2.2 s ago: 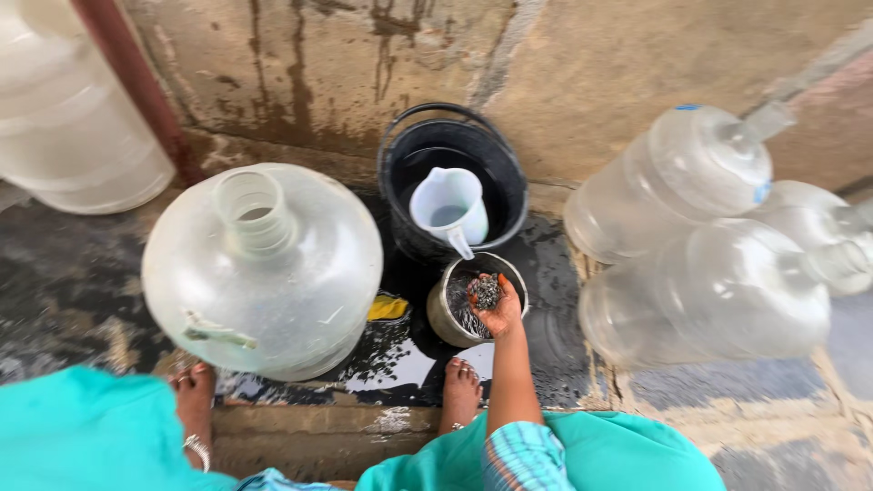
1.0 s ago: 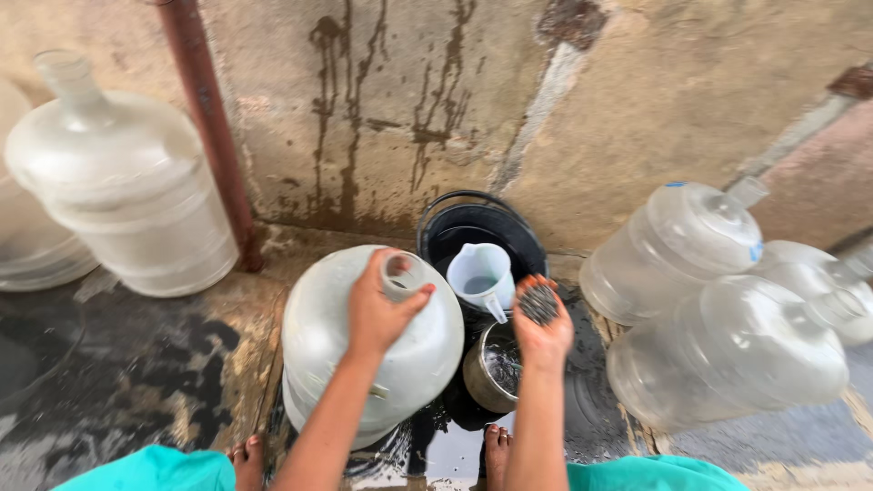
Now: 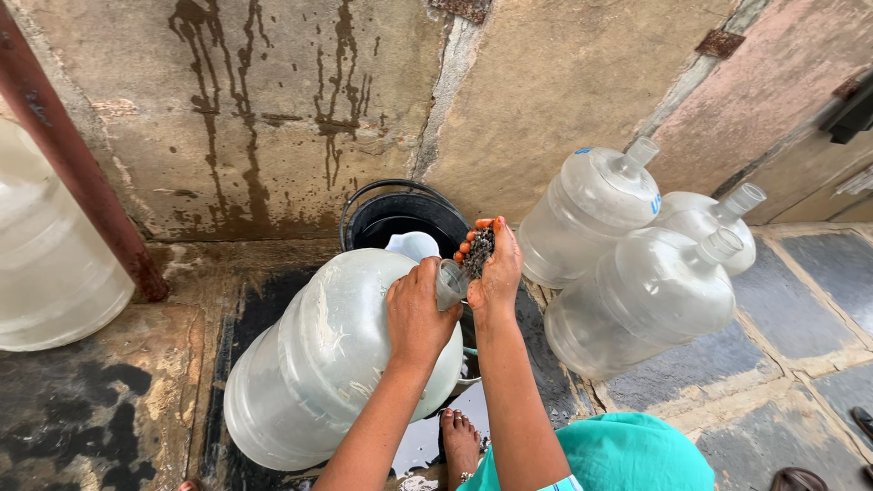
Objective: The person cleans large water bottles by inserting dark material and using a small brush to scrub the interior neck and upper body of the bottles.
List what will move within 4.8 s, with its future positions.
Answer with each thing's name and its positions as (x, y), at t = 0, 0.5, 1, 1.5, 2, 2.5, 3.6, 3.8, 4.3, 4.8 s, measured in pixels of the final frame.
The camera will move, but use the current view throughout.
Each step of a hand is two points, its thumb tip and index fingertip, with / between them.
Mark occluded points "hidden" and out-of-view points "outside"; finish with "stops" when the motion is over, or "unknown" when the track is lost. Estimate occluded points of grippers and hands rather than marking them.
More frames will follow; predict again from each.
large scuffed translucent water bottle: (344, 357) (352, 358) (353, 356) (354, 356) (348, 344) (278, 344) (331, 328) (341, 330) (344, 333) (356, 342)
handful of dark gravel: (479, 252) (504, 264) (514, 264) (511, 258) hidden hidden hidden hidden hidden hidden
handful of dark gravel: hidden hidden hidden hidden hidden hidden (461, 333) (451, 352) (464, 341) (518, 275)
left hand: (458, 305)/(440, 267) (478, 308)/(464, 269) (486, 314)/(471, 271) (486, 312)/(473, 271) (464, 315)/(444, 270) (337, 315)/(313, 271) (411, 300)/(390, 260) (432, 305)/(416, 263) (450, 306)/(434, 266) (482, 310)/(471, 273)
right hand: (503, 219)/(485, 227) (524, 238)/(508, 237) (552, 238)/(515, 244) (542, 239)/(513, 241) (541, 271)/(520, 274) (406, 353)/(407, 336) (476, 316)/(457, 316) (456, 331)/(445, 326) (476, 326)/(472, 322) (542, 256)/(533, 248)

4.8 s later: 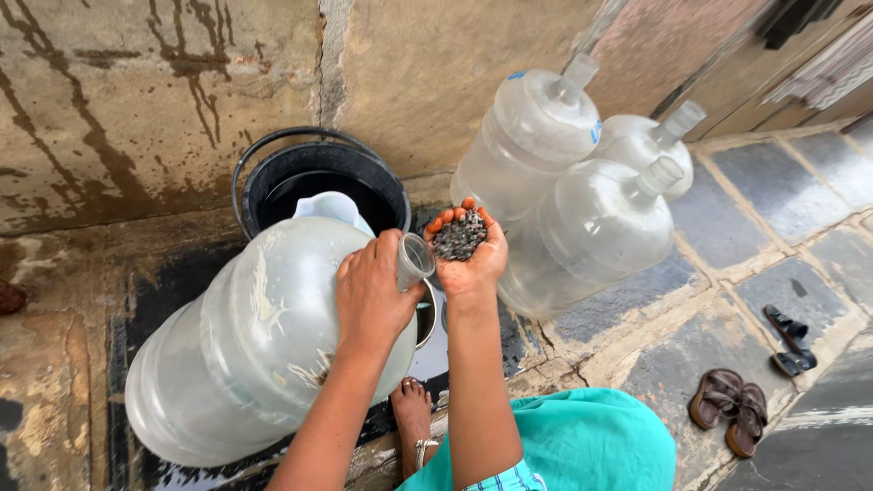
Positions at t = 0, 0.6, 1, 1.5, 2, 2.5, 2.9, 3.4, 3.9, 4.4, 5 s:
large scuffed translucent water bottle: (270, 338) (264, 342) (261, 345) (261, 345) (261, 347) (253, 341) (228, 343) (217, 353) (203, 352) (88, 351) (109, 357)
purple and teal toothbrush: (414, 316) (414, 316) (414, 316) (414, 316) (414, 316) (414, 316) (414, 316) (414, 316) (414, 316) (403, 308) (390, 300)
left hand: (419, 284)/(401, 242) (422, 282)/(412, 243) (422, 281)/(412, 242) (425, 286)/(412, 243) (426, 287)/(412, 241) (445, 282)/(402, 244) (407, 264)/(348, 235) (351, 261)/(325, 227) (359, 279)/(313, 243) (153, 284)/(97, 248) (146, 229)/(84, 202)
right hand: (484, 212)/(473, 204) (471, 219)/(464, 207) (507, 206)/(464, 207) (507, 208)/(461, 200) (507, 204)/(453, 196) (513, 198)/(486, 197) (384, 304)/(386, 304) (344, 275)/(359, 264) (364, 244)/(364, 231) (417, 313)/(417, 306) (408, 274)/(410, 275)

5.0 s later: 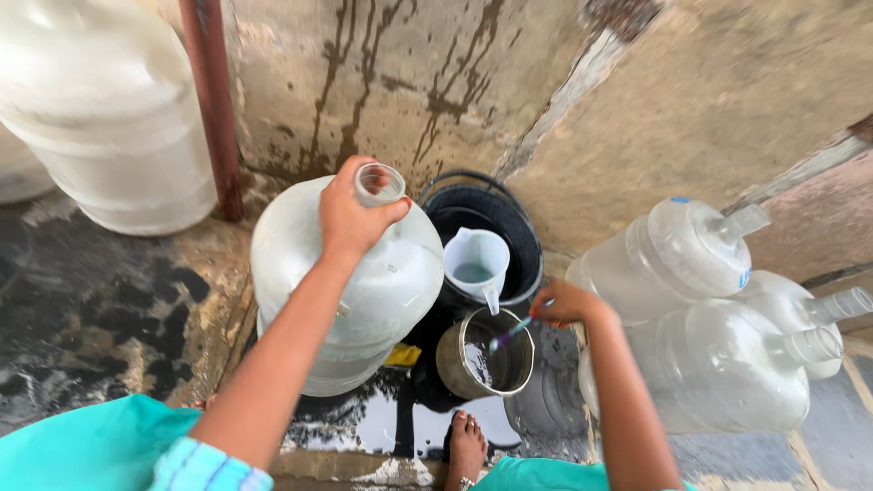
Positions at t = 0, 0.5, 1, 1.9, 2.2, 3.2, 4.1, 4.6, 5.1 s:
large scuffed translucent water bottle: (345, 280) (372, 303) (401, 284) (355, 280) (364, 279) (383, 276) (380, 285) stops
purple and teal toothbrush: (516, 329) (539, 257) (493, 226) (441, 238) (469, 237) (478, 244) (442, 271) (433, 265) (440, 258)
left hand: (405, 204)/(378, 172) (418, 306)/(433, 257) (439, 282)/(455, 233) (419, 278)/(435, 225) (421, 278)/(433, 231) (417, 284)/(441, 235) (405, 293)/(437, 237) (401, 295)/(432, 250) (406, 292)/(430, 247)
right hand: (535, 314)/(535, 316) (569, 233)/(562, 223) (510, 168)/(492, 189) (453, 205)/(449, 207) (499, 192)/(486, 188) (503, 194)/(485, 204) (458, 219)/(451, 230) (460, 203)/(449, 225) (474, 204)/(452, 221)

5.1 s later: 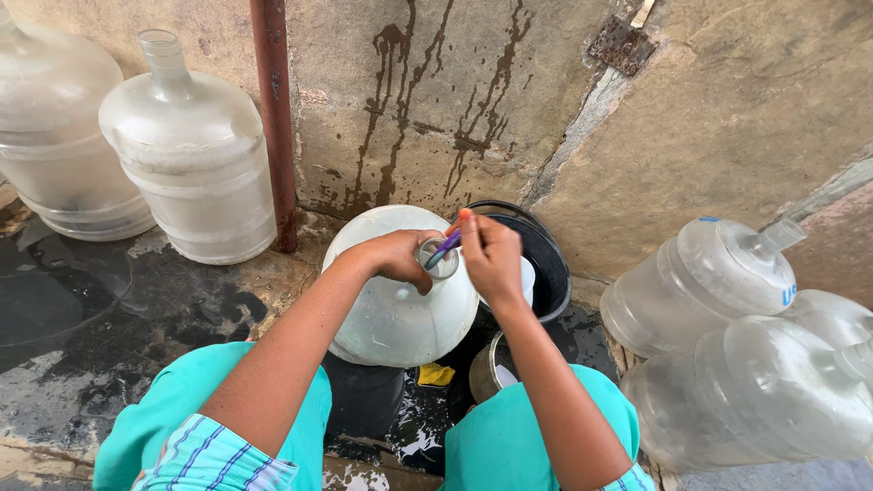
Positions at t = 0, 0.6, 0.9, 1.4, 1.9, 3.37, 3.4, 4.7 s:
purple and teal toothbrush: (439, 252) (435, 259) (487, 237) (438, 256) (446, 271) (442, 251) (439, 255) (490, 237)
left hand: (423, 293)/(443, 258) (425, 294)/(443, 254) (422, 291)/(443, 258) (425, 301)/(448, 262) (427, 309)/(436, 278) (419, 267)/(449, 243) (420, 266)/(450, 242) (427, 269)/(453, 253)
right hand: (466, 214)/(453, 230) (465, 213)/(455, 227) (545, 197)/(518, 208) (458, 213)/(450, 235) (444, 241)/(446, 247) (462, 217)/(457, 224) (456, 217)/(453, 222) (528, 205)/(516, 212)

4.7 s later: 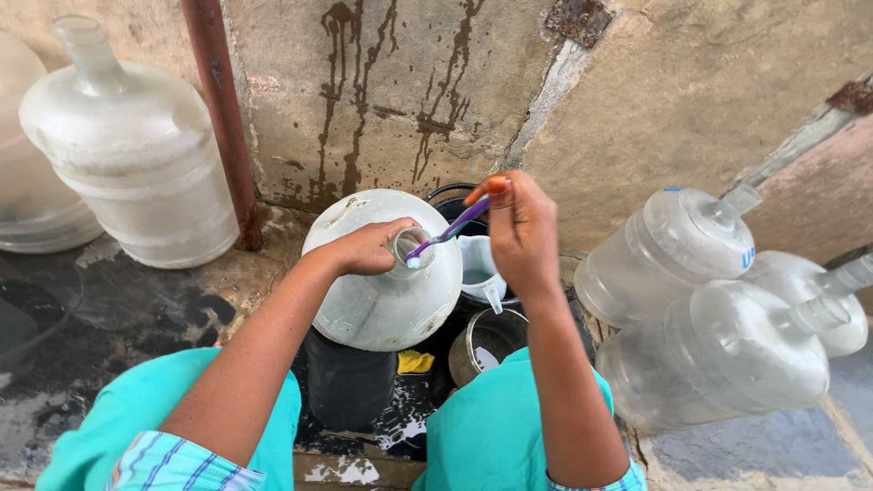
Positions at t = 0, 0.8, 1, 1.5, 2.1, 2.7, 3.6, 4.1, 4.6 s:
purple and teal toothbrush: (457, 225) (414, 242) (436, 227) (445, 228) (427, 247) (422, 250) (411, 232) (403, 247) (396, 244)
left hand: (398, 261)/(424, 243) (393, 262)/(423, 234) (402, 261)/(423, 243) (400, 262)/(424, 244) (398, 263)/(422, 242) (389, 265)/(427, 233) (396, 275)/(413, 225) (381, 287)/(409, 227) (374, 281)/(400, 229)
right hand: (493, 191)/(482, 198) (425, 200)/(422, 207) (464, 192)/(456, 203) (473, 198)/(464, 208) (439, 222)/(435, 220) (426, 222)/(425, 221) (439, 196)/(426, 215) (420, 211)/(413, 228) (412, 238)/(404, 233)

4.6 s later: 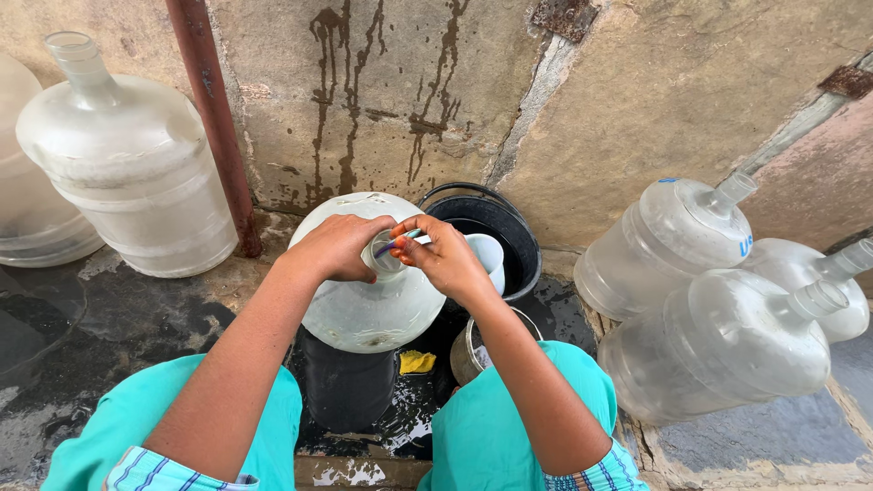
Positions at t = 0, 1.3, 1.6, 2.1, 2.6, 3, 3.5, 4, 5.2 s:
purple and teal toothbrush: (387, 247) (412, 243) (415, 241) (423, 244) (414, 243) (416, 256) (406, 239) (401, 246) (394, 252)
left hand: (367, 284)/(391, 231) (382, 289)/(394, 240) (384, 287)/(398, 240) (382, 288)/(399, 243) (384, 285)/(404, 235) (391, 288)/(405, 237) (396, 269)/(389, 215) (368, 290)/(388, 235) (363, 275)/(402, 231)
right hand: (402, 240)/(395, 235) (428, 235)/(423, 228) (426, 228)/(422, 224) (438, 233)/(433, 224) (427, 228)/(422, 221) (419, 230)/(418, 218) (411, 226)/(409, 216) (408, 223)/(407, 225) (404, 225)/(403, 233)

